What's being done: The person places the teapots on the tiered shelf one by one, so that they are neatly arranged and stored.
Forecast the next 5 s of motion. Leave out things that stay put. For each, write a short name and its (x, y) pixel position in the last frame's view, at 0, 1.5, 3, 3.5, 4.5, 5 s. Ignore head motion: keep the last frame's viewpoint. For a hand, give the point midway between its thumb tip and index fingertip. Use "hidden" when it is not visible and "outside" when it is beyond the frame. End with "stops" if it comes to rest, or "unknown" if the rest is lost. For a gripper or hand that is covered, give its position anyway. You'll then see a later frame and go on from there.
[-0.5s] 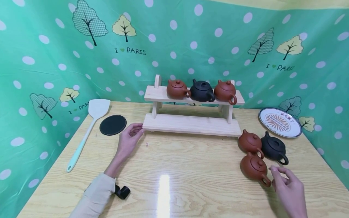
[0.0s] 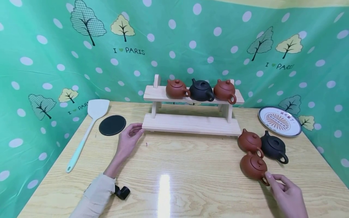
small reddish-brown clay teapot: (254, 167) (248, 159) (233, 146) (226, 142) (208, 135) (202, 132)
right hand: (268, 176) (259, 169) (243, 156) (235, 151) (218, 144) (211, 140)

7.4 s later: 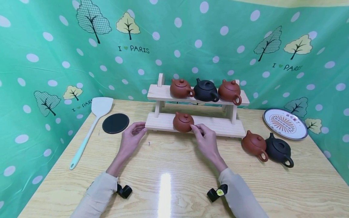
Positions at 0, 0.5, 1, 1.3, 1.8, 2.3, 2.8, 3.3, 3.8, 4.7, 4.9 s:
right hand: (189, 129) (185, 127) (182, 125) (182, 126) (188, 126) (204, 132) (222, 138) (238, 144) (256, 150) (267, 153) (265, 154)

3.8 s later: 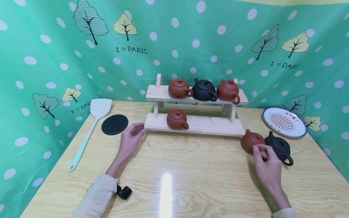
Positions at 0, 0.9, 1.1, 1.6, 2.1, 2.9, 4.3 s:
right hand: (256, 149) (266, 152) (264, 153) (262, 152) (262, 153) (266, 152) (266, 149)

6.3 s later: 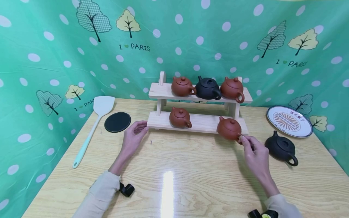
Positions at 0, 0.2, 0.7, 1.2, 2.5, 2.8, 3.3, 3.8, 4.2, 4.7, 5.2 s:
reddish-brown clay teapot: (230, 129) (227, 128) (222, 127) (216, 125) (207, 121) stops
right hand: (240, 139) (237, 138) (232, 136) (226, 133) (215, 128) (214, 127) (214, 128) (215, 128) (221, 128) (234, 133) (255, 141)

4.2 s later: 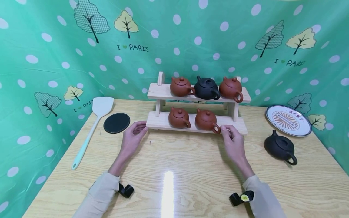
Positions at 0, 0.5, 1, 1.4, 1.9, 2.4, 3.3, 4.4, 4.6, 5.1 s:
right hand: (220, 128) (233, 133) (254, 141) (274, 149) (296, 155) (300, 158) (294, 158) (293, 158) (292, 158) (290, 157)

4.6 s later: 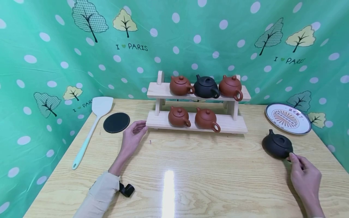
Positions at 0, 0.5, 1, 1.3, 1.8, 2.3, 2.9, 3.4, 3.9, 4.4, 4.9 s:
black clay teapot: (278, 146) (274, 145) (274, 144) (274, 143) (272, 141) (269, 138) (260, 135) (253, 133) (247, 130) (241, 128) (238, 127)
right hand: (292, 156) (289, 155) (290, 155) (290, 154) (288, 153) (285, 151) (276, 147) (268, 144) (262, 141) (256, 139) (252, 137)

